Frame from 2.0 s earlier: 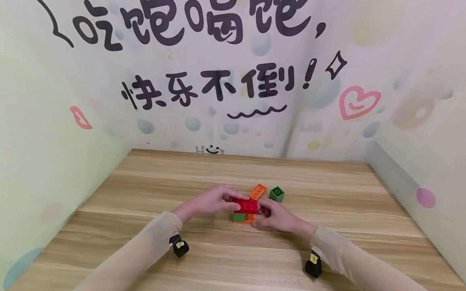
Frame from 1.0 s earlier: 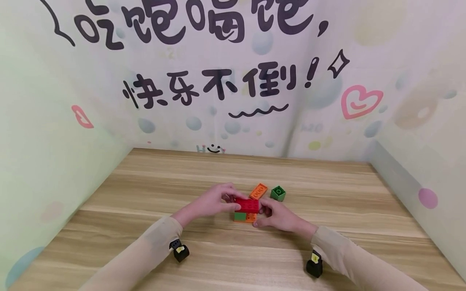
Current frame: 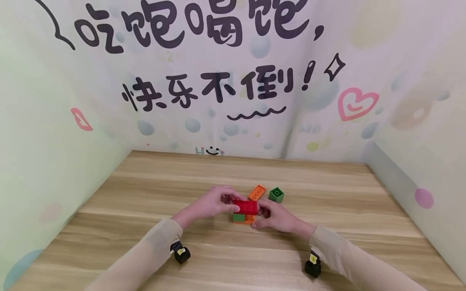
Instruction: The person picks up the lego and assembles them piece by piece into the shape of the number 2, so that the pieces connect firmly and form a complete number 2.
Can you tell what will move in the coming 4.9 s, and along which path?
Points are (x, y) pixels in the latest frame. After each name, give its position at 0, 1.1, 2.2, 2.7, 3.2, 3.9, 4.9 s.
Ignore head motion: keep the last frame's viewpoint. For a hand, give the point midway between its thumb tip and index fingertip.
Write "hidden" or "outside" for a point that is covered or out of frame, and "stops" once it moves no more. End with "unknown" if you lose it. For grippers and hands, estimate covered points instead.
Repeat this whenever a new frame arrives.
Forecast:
green square lego brick: (276, 196) (275, 196) (279, 196) (284, 195) (285, 193) (280, 187) (267, 186)
right hand: (253, 220) (262, 198) (274, 196) (280, 196) (281, 194) (274, 187) (264, 185)

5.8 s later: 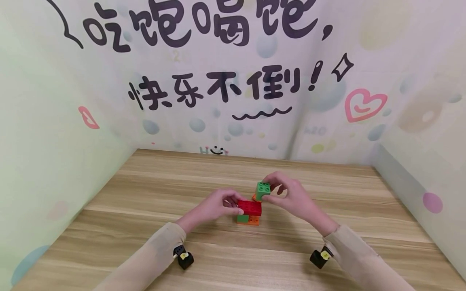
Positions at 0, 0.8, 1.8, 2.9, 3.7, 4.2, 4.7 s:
green square lego brick: (263, 192) (257, 198) (257, 201) stops
right hand: (261, 191) (256, 198) stops

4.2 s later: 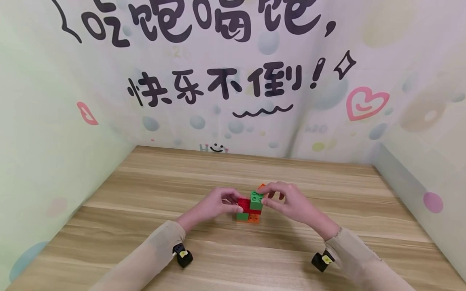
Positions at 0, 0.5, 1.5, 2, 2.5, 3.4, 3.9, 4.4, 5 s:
flat orange lego plate: (261, 187) (261, 187) (261, 187) (261, 187) (261, 187) (261, 187) (265, 191) (268, 194) (273, 188)
right hand: (258, 199) (258, 198) (257, 198) (257, 198) (258, 190) (260, 186) (262, 191) (266, 194) (274, 188)

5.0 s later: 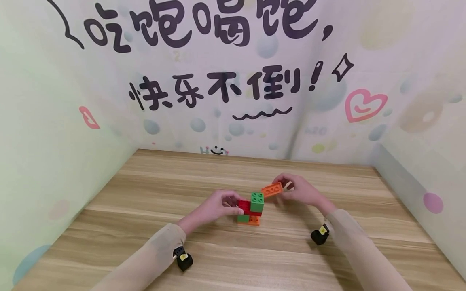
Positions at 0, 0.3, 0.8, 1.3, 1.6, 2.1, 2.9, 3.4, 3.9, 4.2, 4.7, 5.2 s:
flat orange lego plate: (272, 190) (277, 188) (278, 192) (274, 193) (275, 192) (278, 187) (274, 183) (272, 177) (264, 178) (259, 181) (255, 185) (253, 189)
right hand: (275, 190) (278, 188) (277, 191) (273, 192) (272, 197) (273, 192) (275, 185) (273, 178) (265, 180) (261, 183) (256, 188) (254, 192)

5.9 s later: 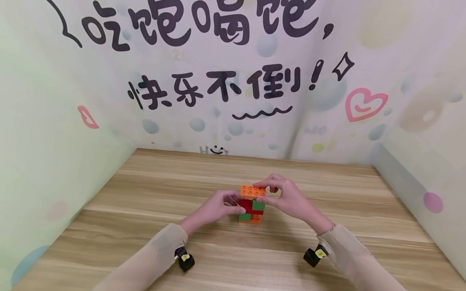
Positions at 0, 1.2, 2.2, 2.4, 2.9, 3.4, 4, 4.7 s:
green square lego brick: (258, 205) (259, 206) (258, 206) (258, 205) (258, 205) (259, 206) (258, 199) (259, 190)
flat orange lego plate: (253, 192) (253, 194) (253, 193) (253, 193) (253, 194) (253, 193) (253, 187) (254, 178)
left hand: (245, 206) (245, 205) (246, 205) (245, 205) (245, 205) (245, 206) (245, 200) (246, 194)

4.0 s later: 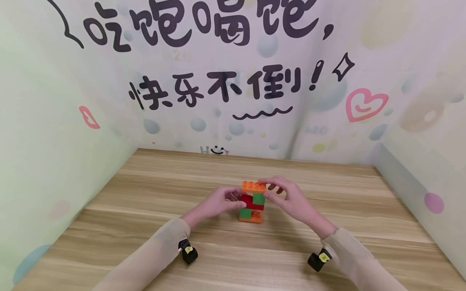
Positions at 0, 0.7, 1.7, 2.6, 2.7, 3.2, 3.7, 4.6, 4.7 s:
green square lego brick: (258, 199) (259, 190) (258, 185) (258, 187) (257, 188) stops
flat orange lego plate: (253, 187) (254, 178) (254, 175) (253, 179) (252, 180) (253, 181) (253, 184) stops

